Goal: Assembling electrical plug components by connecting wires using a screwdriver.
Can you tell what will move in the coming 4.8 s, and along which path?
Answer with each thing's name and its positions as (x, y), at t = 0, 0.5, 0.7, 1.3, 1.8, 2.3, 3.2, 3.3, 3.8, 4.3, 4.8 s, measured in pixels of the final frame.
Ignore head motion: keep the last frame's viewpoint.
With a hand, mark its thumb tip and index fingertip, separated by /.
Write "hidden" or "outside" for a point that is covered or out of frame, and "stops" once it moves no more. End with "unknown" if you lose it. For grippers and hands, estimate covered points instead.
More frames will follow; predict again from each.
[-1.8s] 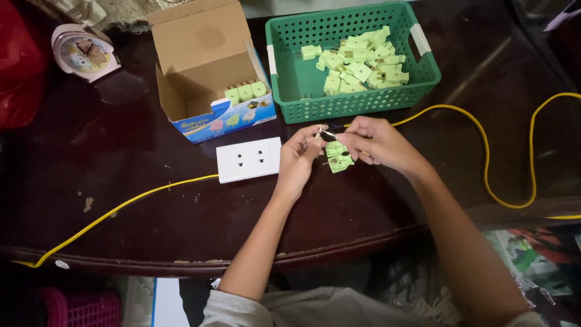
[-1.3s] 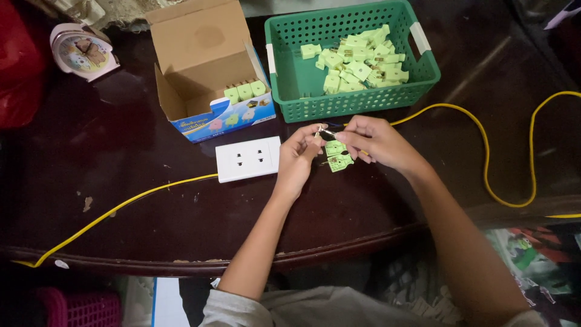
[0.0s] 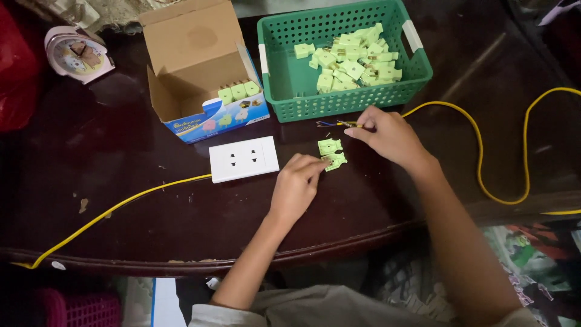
red and yellow screwdriver: (360, 126) (364, 129) (363, 130) (376, 137) stops
light green two-pin plug: (335, 161) (334, 162) (334, 162) (332, 162) (331, 163) (334, 161) (333, 161) (333, 159) (359, 111) (353, 112) (334, 126)
light green plug cover half: (330, 146) (330, 146) (330, 146) (327, 147) (337, 155) (336, 158) hidden hidden hidden hidden hidden
left hand: (319, 169)/(330, 164) (317, 171)/(324, 171) (332, 174)/(325, 161) (330, 173)/(321, 162) (330, 173)/(321, 163) (333, 179)/(316, 154) (333, 181)/(316, 153) (334, 178)/(315, 151) (331, 148)/(325, 141) (335, 130)/(329, 131) (330, 126)/(323, 121)
right hand: (350, 134)/(360, 126) (345, 140)/(356, 128) (349, 138)/(359, 127) (328, 150)/(329, 140) (332, 165)/(338, 155) (334, 169)/(334, 158) (332, 172)/(334, 162) (328, 167)/(330, 160) (351, 114)/(359, 105) (353, 109)/(353, 104) (339, 120)/(336, 117)

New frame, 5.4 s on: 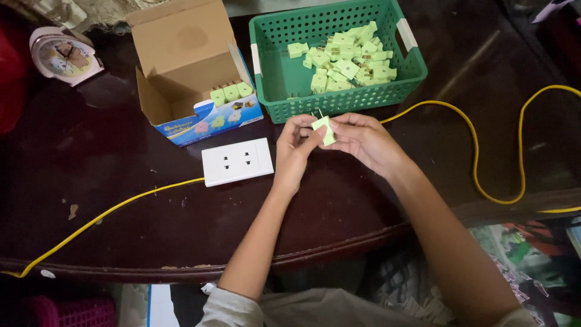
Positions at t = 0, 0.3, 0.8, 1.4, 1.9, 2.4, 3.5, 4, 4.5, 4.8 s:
red and yellow screwdriver: (361, 145) (361, 145) (361, 145) (361, 145) (361, 145) (361, 145) (361, 145) (357, 138) (355, 134) (348, 127)
light green two-pin plug: (323, 131) (323, 131) (322, 131) (329, 116) (309, 117) (305, 120) (317, 125) (319, 125) (318, 122) (302, 116)
left hand: (325, 128)/(316, 120) (325, 127)/(318, 117) (325, 129)/(319, 117) (333, 134)/(328, 115) (313, 126)/(310, 119) (305, 124)/(304, 119) (311, 123)/(322, 125) (312, 123)/(322, 126) (311, 127)/(318, 122) (297, 122)/(301, 117)
right hand: (329, 124)/(324, 124) (328, 124)/(323, 124) (327, 123)/(323, 124) (337, 114)/(331, 110) (317, 130)/(314, 127) (324, 134)/(333, 131) (322, 128)/(322, 129) (328, 129)/(322, 126) (361, 145)/(360, 129) (341, 133)/(346, 122)

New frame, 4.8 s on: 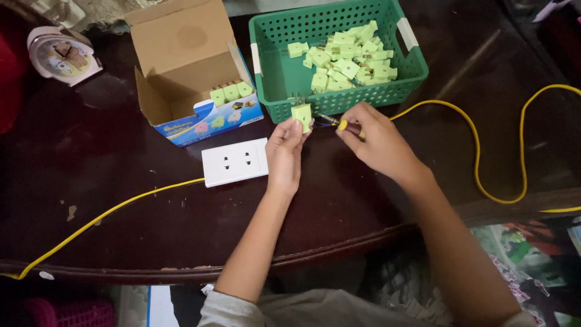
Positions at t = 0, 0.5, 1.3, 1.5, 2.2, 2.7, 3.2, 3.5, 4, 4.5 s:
red and yellow screwdriver: (350, 128) (341, 132) (342, 133) (344, 133) (336, 131) (336, 132) (342, 137) (336, 133) (342, 132) (344, 136)
right hand: (341, 134)/(346, 123) (332, 138)/(330, 124) (325, 149)/(332, 123) (329, 139)/(336, 128) (330, 130)/(328, 131) (328, 131)/(330, 133) (325, 145)/(336, 134) (328, 128)/(325, 137) (327, 134)/(330, 137) (324, 145)/(336, 128)

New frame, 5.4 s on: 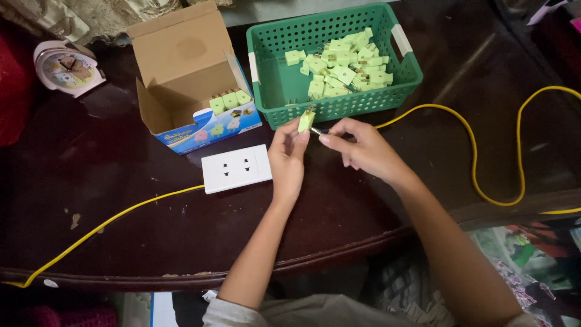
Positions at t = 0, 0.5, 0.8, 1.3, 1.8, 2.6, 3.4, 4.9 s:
red and yellow screwdriver: (338, 139) (340, 142) (339, 138) (337, 150) (333, 153) (337, 149) (336, 149) (340, 145)
light green two-pin plug: (306, 121) (309, 121) (308, 121) (307, 123) (295, 119) (198, 105) (204, 108) (206, 109)
left hand: (305, 132)/(303, 121) (308, 133)/(305, 122) (306, 132)/(304, 122) (305, 133)/(303, 125) (286, 128)/(285, 112) (186, 106)/(183, 102) (194, 110)/(190, 109) (298, 101)/(303, 99)
right hand: (327, 140)/(330, 142) (322, 149)/(333, 136) (328, 137)/(330, 139) (325, 127)/(324, 152) (319, 130)/(315, 154) (325, 127)/(318, 149) (323, 127)/(318, 148) (326, 126)/(323, 141)

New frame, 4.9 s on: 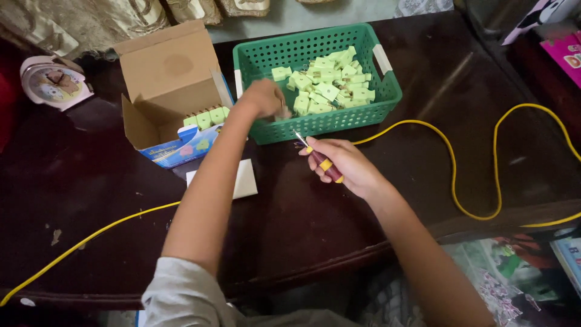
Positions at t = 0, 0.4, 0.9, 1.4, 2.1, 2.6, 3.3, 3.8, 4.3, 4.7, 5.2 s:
red and yellow screwdriver: (320, 159) (342, 141) (335, 139) (327, 146) (324, 150) (324, 148) (320, 148) (320, 145) (319, 146) (312, 152) (315, 150)
light green two-pin plug: hidden (296, 118) (306, 163) (312, 165) stops
left hand: (283, 114)/(288, 112) (283, 115)/(287, 92) (306, 173)/(300, 153) (316, 178)/(307, 159) (315, 176)/(307, 160) stops
right hand: (306, 141)/(305, 155) (331, 137)/(327, 126) (336, 135)/(341, 123) (314, 140)/(321, 132) (312, 144)/(318, 129) (312, 146)/(318, 125) (314, 151)/(316, 136) (318, 141)/(320, 111) (317, 136)/(321, 128) (312, 150)/(306, 139) (317, 146)/(308, 135)

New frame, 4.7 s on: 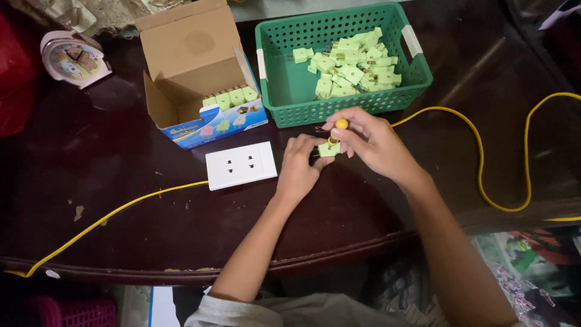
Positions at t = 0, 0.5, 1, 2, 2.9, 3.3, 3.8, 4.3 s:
red and yellow screwdriver: (336, 135) (339, 133) (335, 135) (341, 127) (338, 128) (339, 125) (337, 124) (342, 129)
right hand: (337, 133)/(330, 121) (342, 129)/(333, 117) (342, 132)/(327, 119) (351, 109)/(346, 110) (338, 110)/(342, 101) (342, 103)/(340, 104) (347, 106)/(333, 97) (343, 106)/(339, 100)

